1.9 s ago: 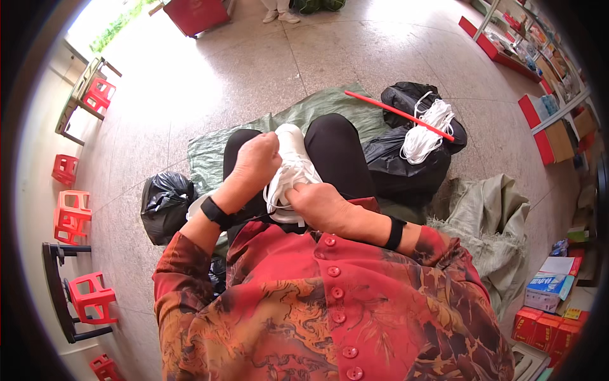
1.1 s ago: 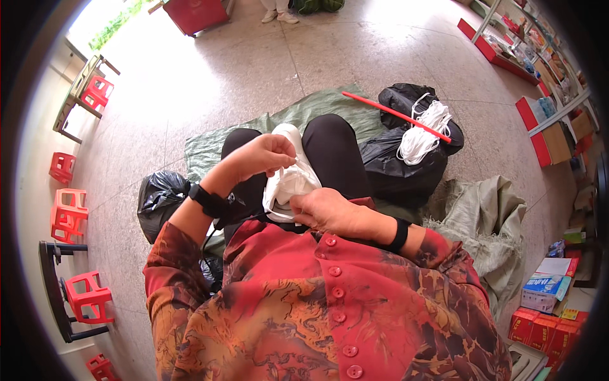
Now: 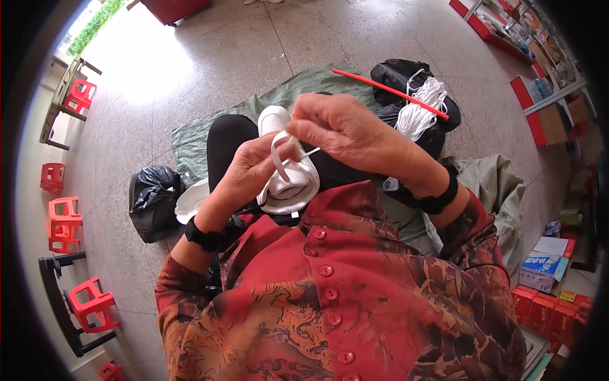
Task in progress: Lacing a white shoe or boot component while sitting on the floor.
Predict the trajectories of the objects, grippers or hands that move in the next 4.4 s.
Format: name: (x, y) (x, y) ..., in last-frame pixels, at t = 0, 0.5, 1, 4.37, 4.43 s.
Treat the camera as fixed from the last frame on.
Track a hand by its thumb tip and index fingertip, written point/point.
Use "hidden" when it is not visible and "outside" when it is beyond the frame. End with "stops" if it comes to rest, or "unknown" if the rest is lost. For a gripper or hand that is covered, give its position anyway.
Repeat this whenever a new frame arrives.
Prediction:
white shoelace: (284, 152) (285, 169) (280, 173) (277, 163) (277, 164)
left hand: (287, 150)/(298, 156) (195, 162)/(199, 173) (146, 160)/(164, 167) (253, 191)/(256, 186) (252, 191)/(255, 187)
right hand: (294, 130)/(304, 133) (365, 124)/(347, 104) (317, 174)/(320, 176) (312, 172)/(314, 172) (312, 172)/(315, 172)

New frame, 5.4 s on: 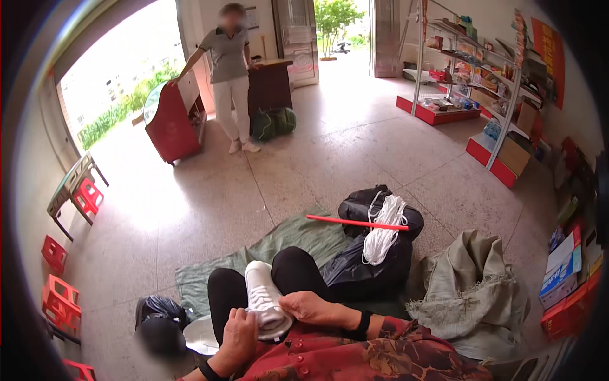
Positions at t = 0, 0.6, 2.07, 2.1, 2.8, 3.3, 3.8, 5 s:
white shoe upper: (265, 301) (266, 300) (262, 298) (263, 298) (266, 302) (268, 297) (271, 305) (261, 315)
white shoelace: (264, 305) (265, 301) (263, 311) (264, 310) (277, 316) (297, 313) (281, 315) (262, 299)
left hand: (255, 326)/(255, 320) (262, 327)/(265, 322) (247, 298)/(245, 289) (249, 302)/(246, 292) (258, 311)/(257, 315) (281, 306)/(280, 303) (292, 296)/(296, 292) (245, 262)/(259, 276)
right hand: (283, 310)/(288, 309) (281, 309)/(284, 308) (274, 341)/(279, 337) (276, 340)/(282, 336) (296, 317)/(303, 329) (313, 312)/(321, 314) (278, 327)/(291, 331) (267, 316)/(261, 311)

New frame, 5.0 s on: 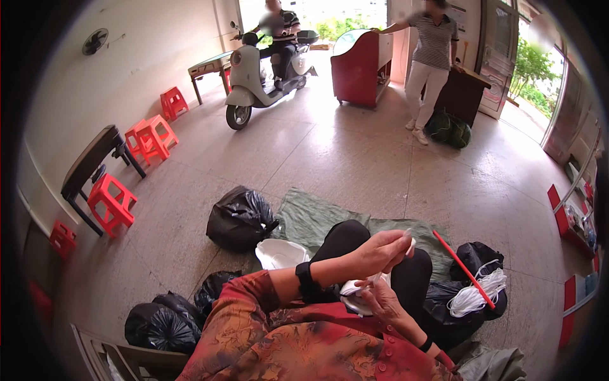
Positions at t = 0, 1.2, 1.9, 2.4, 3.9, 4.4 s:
white shoe upper: (369, 286) (372, 276) (372, 277) (379, 273) (379, 264) (379, 264)
white shoelace: (383, 274) (390, 278) (389, 291) (397, 284) (378, 269) (378, 269)
left hand: (410, 237)/(408, 257) (379, 294)/(374, 294) (375, 293)/(380, 293) (383, 287)/(383, 287) (360, 259)/(362, 230) (365, 245)/(365, 219)
right hand: (369, 289)/(365, 281) (397, 277)/(395, 291) (385, 292)/(382, 302) (391, 291)/(391, 295) (405, 272)/(411, 255) (411, 265)/(414, 247)

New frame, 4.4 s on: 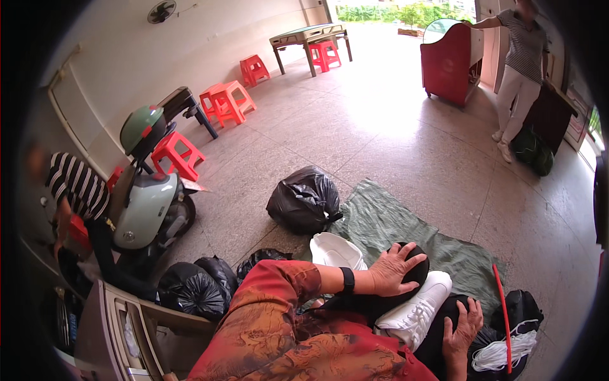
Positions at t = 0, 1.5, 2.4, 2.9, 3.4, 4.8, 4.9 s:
white shoe upper: (336, 253) (346, 253) (328, 244) (373, 285) (386, 317) (402, 327) (402, 327)
left hand: (413, 285)/(424, 256) (332, 257)/(327, 253) (311, 232)/(325, 235) (364, 277)/(366, 263) (338, 292)/(336, 293) (370, 311)/(383, 301) (370, 303)/(382, 293)
right hand: (448, 324)/(461, 306) (451, 324)/(462, 310) (439, 326)/(452, 316) (317, 308)/(330, 290) (355, 336)/(353, 323) (438, 357)/(437, 353) (448, 360)/(447, 357)

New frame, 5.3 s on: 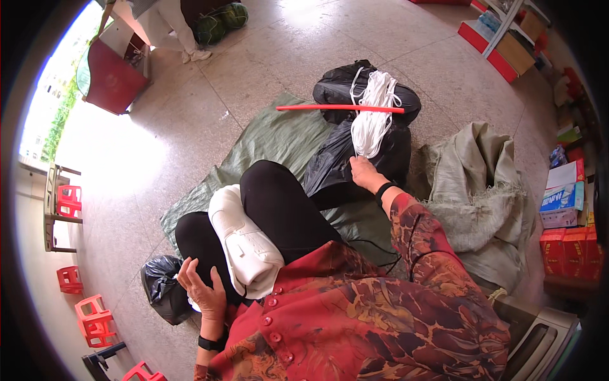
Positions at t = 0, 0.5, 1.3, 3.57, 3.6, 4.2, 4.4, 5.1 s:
white shoelace: (361, 157) (342, 174) (259, 224) (234, 233) (234, 233) (231, 226) (230, 228) (235, 223)
left hand: (210, 270)/(195, 260) (221, 261)/(222, 262) (162, 263)/(162, 273) (218, 246)/(220, 244) (218, 245)/(221, 243) (220, 242)/(222, 239) stops
right hand: (355, 169)/(353, 164) (322, 226)/(318, 222) (381, 167)/(380, 168) (250, 226)/(253, 224) (250, 227)/(253, 225) (248, 221)/(251, 219) (246, 223)/(248, 221) (254, 220)/(251, 218)

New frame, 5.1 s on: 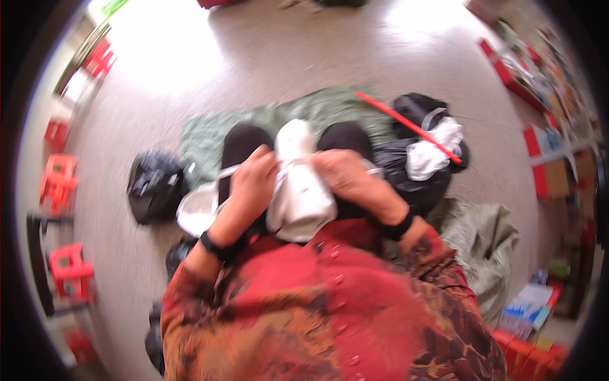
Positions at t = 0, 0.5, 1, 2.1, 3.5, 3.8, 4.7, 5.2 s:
white shoe upper: (299, 183) hidden hidden hidden (304, 183) (305, 186) (285, 174) (303, 181)
white shoelace: (296, 162) (354, 165) hidden (341, 163) (306, 164) (316, 168) (334, 162) (292, 164)
left hand: (271, 169)/(271, 168) (302, 156)/(300, 154) (318, 165)/(314, 157) (271, 172)/(269, 179) (309, 177)/(289, 159) (309, 180)/(303, 167) (279, 161)/(279, 172) (269, 146)/(279, 150)
right hand: (319, 168)/(315, 166) (309, 168)/(308, 163) (352, 177)/(354, 171) (273, 177)/(282, 171) (323, 186)/(324, 170) (323, 181)/(322, 177) (291, 173)/(292, 170) (302, 176)/(302, 168)

